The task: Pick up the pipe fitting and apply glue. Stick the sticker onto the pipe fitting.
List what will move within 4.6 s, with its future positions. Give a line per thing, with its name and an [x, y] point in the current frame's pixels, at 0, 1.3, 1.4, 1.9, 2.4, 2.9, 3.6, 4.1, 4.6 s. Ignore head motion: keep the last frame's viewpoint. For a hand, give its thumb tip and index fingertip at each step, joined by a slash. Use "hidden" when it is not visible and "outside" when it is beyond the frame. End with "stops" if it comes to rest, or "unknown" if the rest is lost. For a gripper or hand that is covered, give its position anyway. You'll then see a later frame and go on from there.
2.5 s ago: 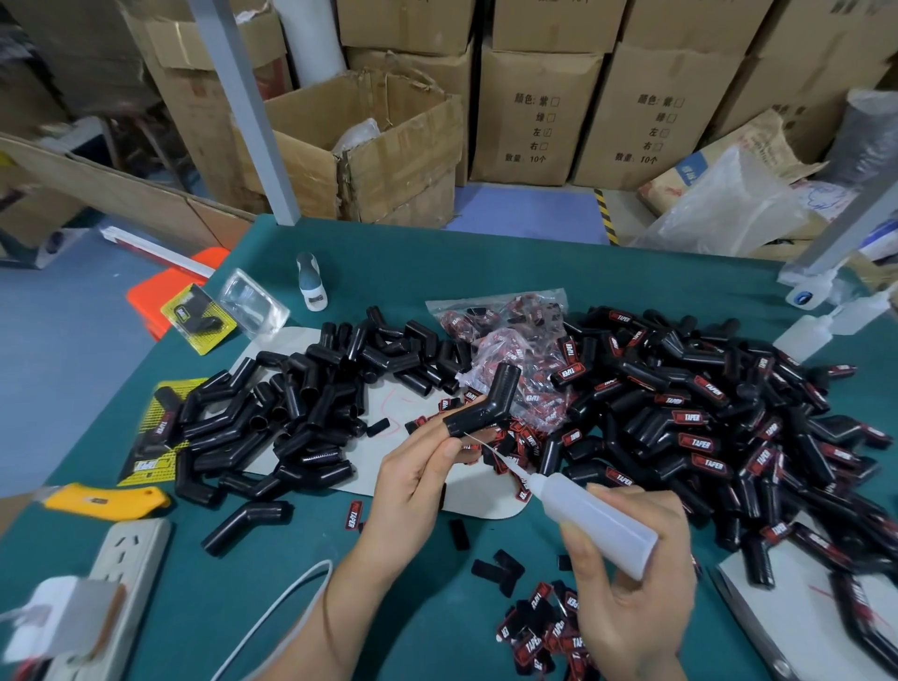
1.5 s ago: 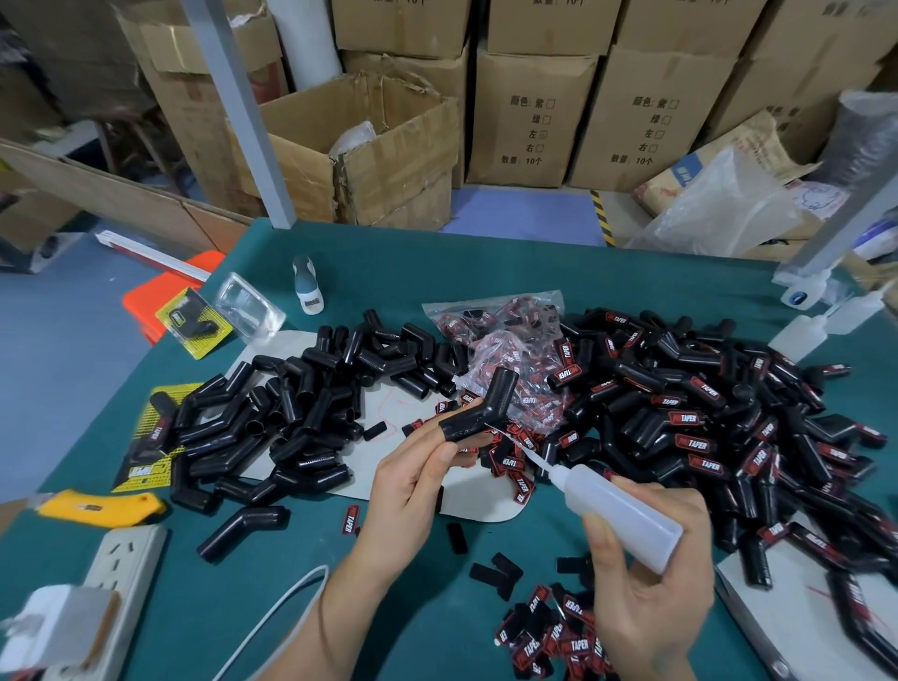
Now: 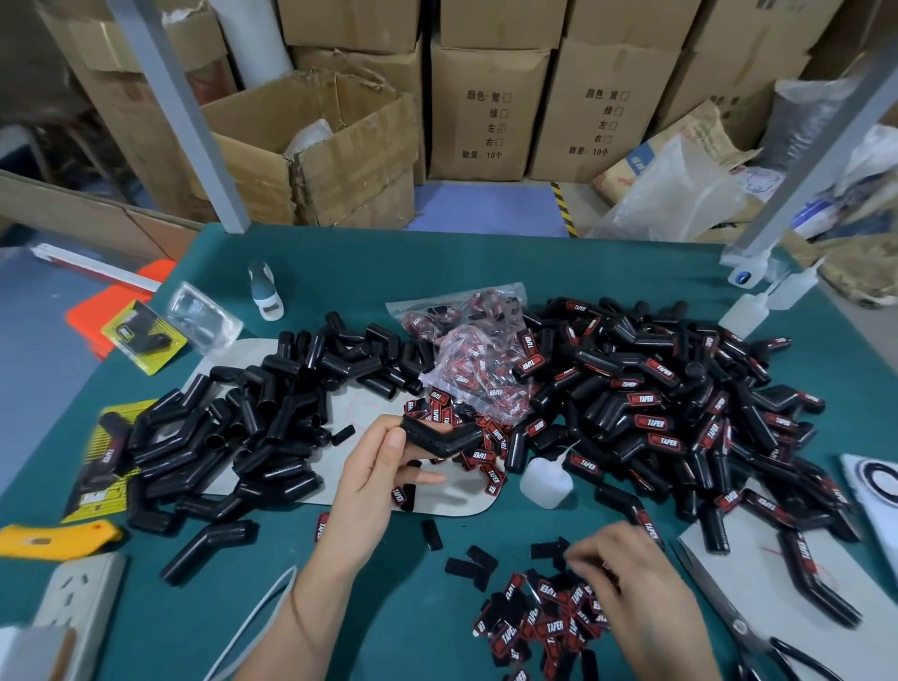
black angled pipe fitting: [443, 441] [435, 456] [436, 457] [437, 466] [438, 469] [439, 473] [429, 480] [395, 475] [401, 450]
red and black TAPER sticker: hidden hidden hidden hidden hidden [466, 596] [449, 583] [441, 454] [438, 454]
left hand: [399, 425]/[428, 426] [397, 420]/[420, 431] [397, 420]/[419, 431] [400, 421]/[421, 433] [406, 423]/[425, 435] [402, 427]/[423, 437] [405, 430]/[422, 438] [386, 416]/[409, 440] [378, 414]/[410, 430]
right hand: [572, 572]/[568, 566] [503, 593]/[500, 591] [503, 622]/[495, 609] [522, 578]/[485, 545] [474, 630]/[481, 642] [481, 612]/[482, 603] [457, 576]/[439, 553] [444, 462]/[446, 457] [438, 458]/[446, 448]

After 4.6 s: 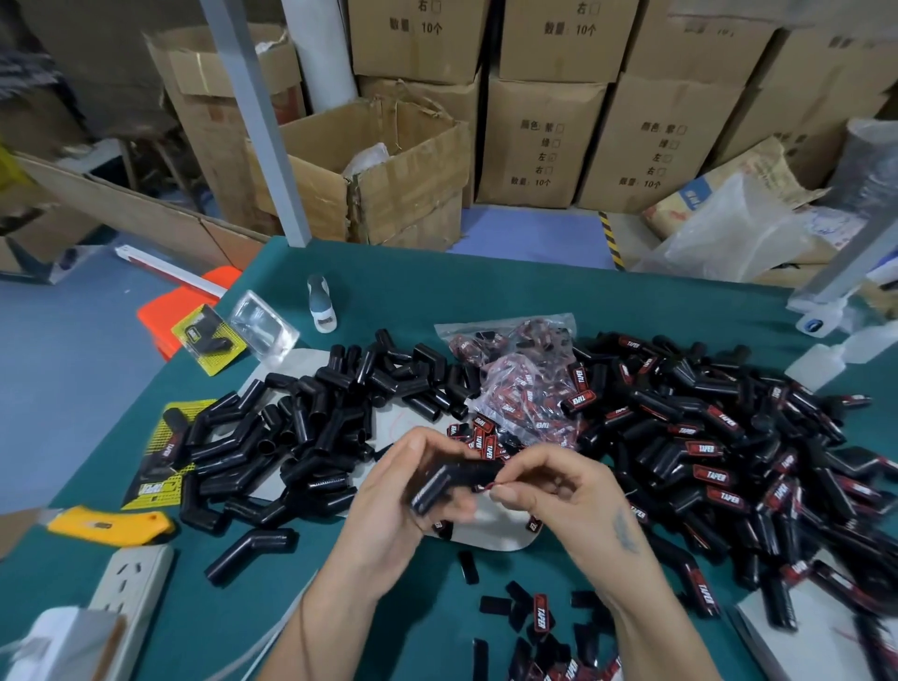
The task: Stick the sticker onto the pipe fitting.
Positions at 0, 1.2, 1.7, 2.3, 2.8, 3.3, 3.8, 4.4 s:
left hand: [431, 438]/[459, 457] [459, 476]/[459, 426] [463, 482]/[464, 426] stops

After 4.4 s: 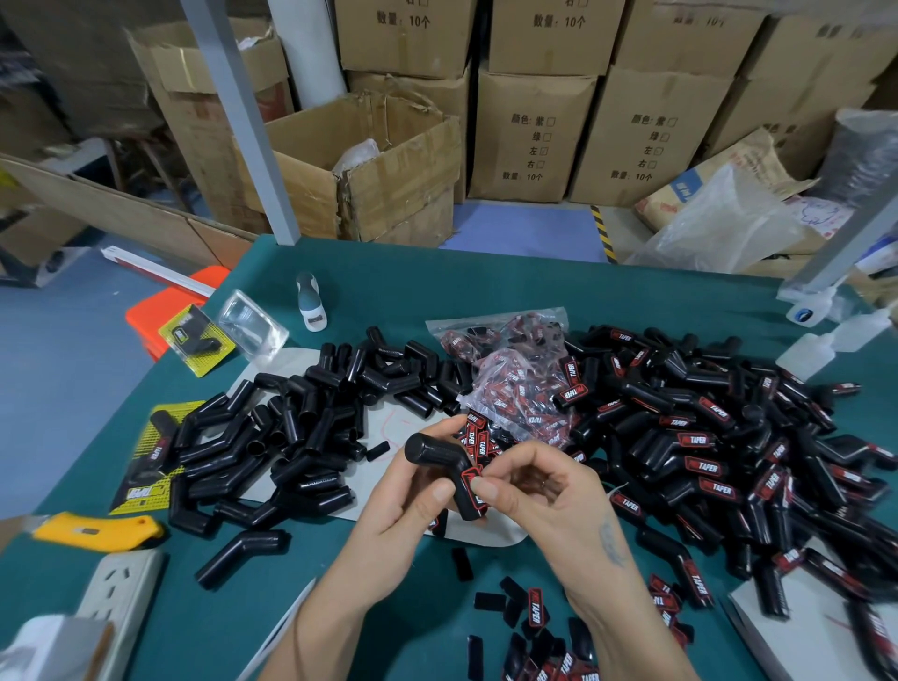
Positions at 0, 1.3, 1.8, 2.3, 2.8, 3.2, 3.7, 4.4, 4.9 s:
black angled pipe fitting: [450, 463] [451, 464] [452, 463] [451, 465] [452, 465] [464, 469] [484, 492] stops
red and black TAPER sticker: [474, 491] [477, 490] [474, 491] [474, 491] [477, 488] [490, 479] [511, 501] stops
left hand: [459, 479]/[456, 423] [455, 478]/[454, 423] [458, 477]/[455, 423] [456, 478]/[455, 422] [453, 471]/[455, 423] [468, 472]/[457, 445] [492, 500]/[489, 471] [499, 502]/[497, 479] [499, 499]/[494, 484]
right hand: [475, 488]/[485, 485] [480, 483]/[490, 481] [473, 485]/[484, 480] [475, 489]/[486, 483] [479, 478]/[498, 467] [510, 511]/[514, 498] [510, 516]/[512, 512] [513, 518]/[510, 513] [513, 514]/[510, 522]

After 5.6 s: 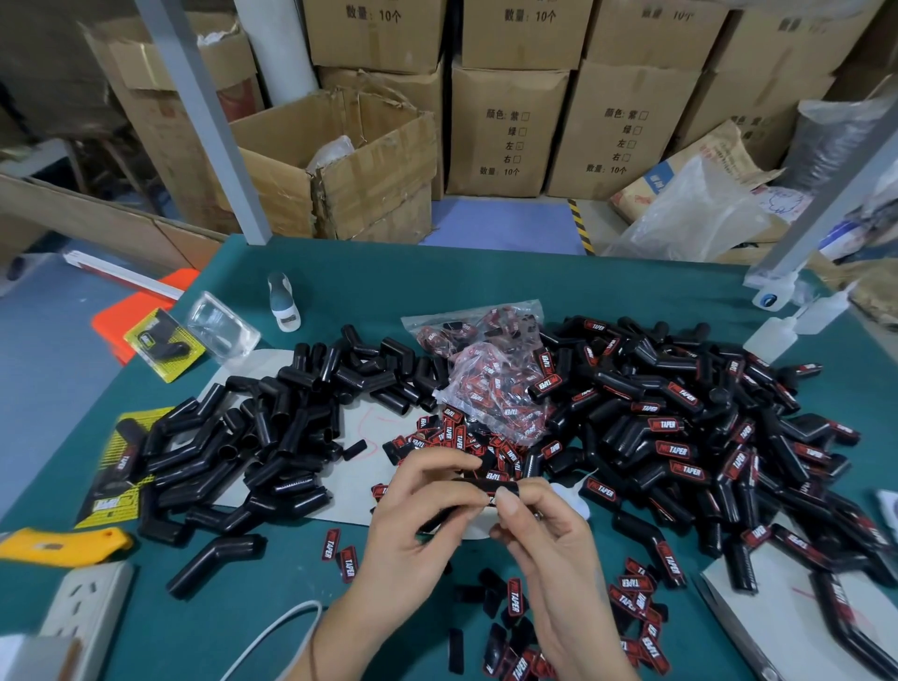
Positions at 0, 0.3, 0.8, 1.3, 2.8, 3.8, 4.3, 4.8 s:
right hand: [498, 500]/[491, 514] [502, 496]/[485, 512] [509, 488]/[490, 496] [494, 496]/[491, 483] [497, 502]/[488, 482] [494, 500]/[491, 486] [488, 497]/[495, 477] [502, 495]/[496, 472]

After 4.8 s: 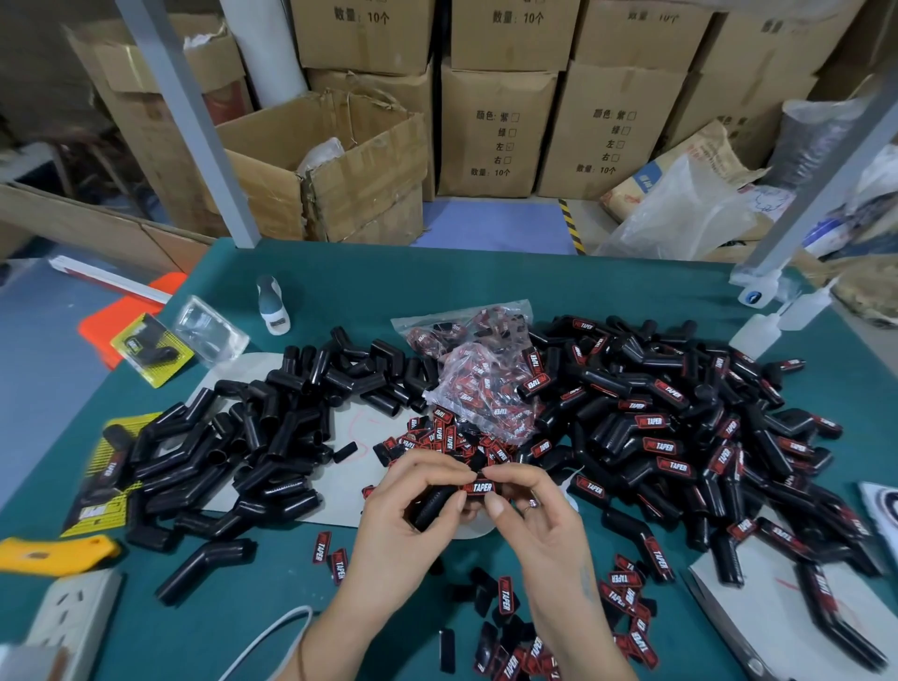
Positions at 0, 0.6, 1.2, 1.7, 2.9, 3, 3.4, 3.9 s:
left hand: [458, 488]/[472, 475] [450, 488]/[466, 476] [449, 487]/[454, 461] [449, 487]/[458, 482] [460, 499]/[455, 476] [458, 498]/[466, 487] [460, 493]/[466, 482] [460, 491]/[477, 469]
right hand: [490, 494]/[485, 472] [488, 499]/[482, 474] [487, 499]/[479, 478] [490, 495]/[482, 473] [490, 503]/[487, 488] [490, 501]/[486, 488] [490, 493]/[496, 469] [494, 491]/[473, 493]

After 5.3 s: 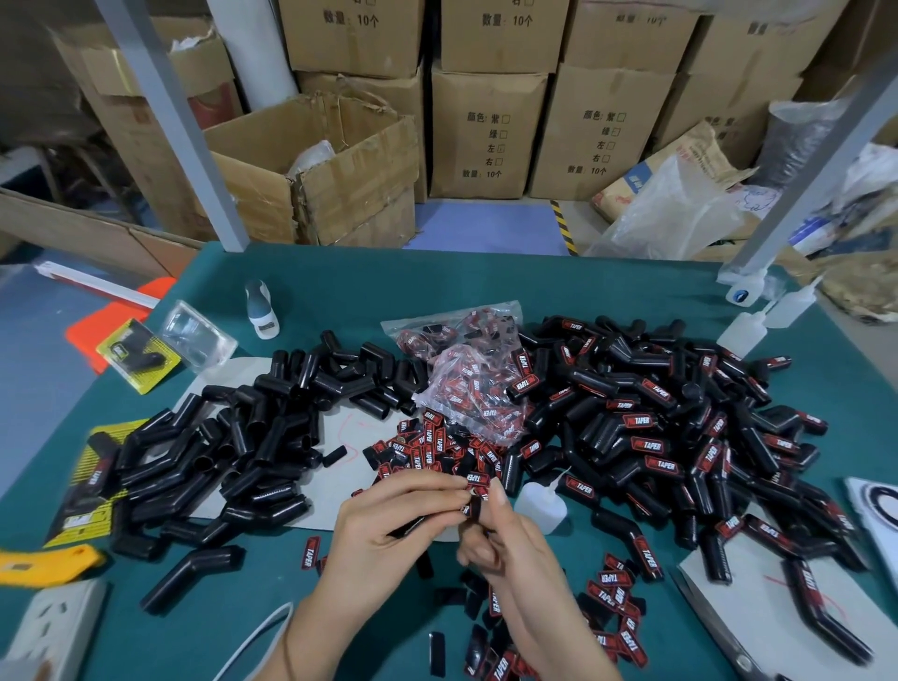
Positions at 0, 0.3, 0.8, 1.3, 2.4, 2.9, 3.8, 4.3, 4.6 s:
black angled pipe fitting: [439, 511] [438, 515] [440, 511] [441, 510] [439, 506] [446, 505] [437, 497] [441, 515] [452, 536]
red and black TAPER sticker: [469, 510] [466, 512] [468, 510] [471, 510] [472, 499] [480, 497] [469, 504] [465, 513] [470, 540]
left hand: [454, 508]/[462, 494] [450, 507]/[465, 490] [453, 508]/[459, 487] [448, 509]/[465, 484] [451, 503]/[465, 482] [450, 513]/[462, 479] [442, 507]/[434, 472] [445, 497]/[460, 485] [465, 526]/[478, 501]
right hand: [490, 484]/[471, 542] [475, 493]/[484, 559] [490, 491]/[502, 559] [497, 491]/[513, 552] [484, 493]/[476, 547] [466, 501]/[462, 536] [494, 491]/[484, 557] [478, 496]/[461, 547] [481, 535]/[475, 543]

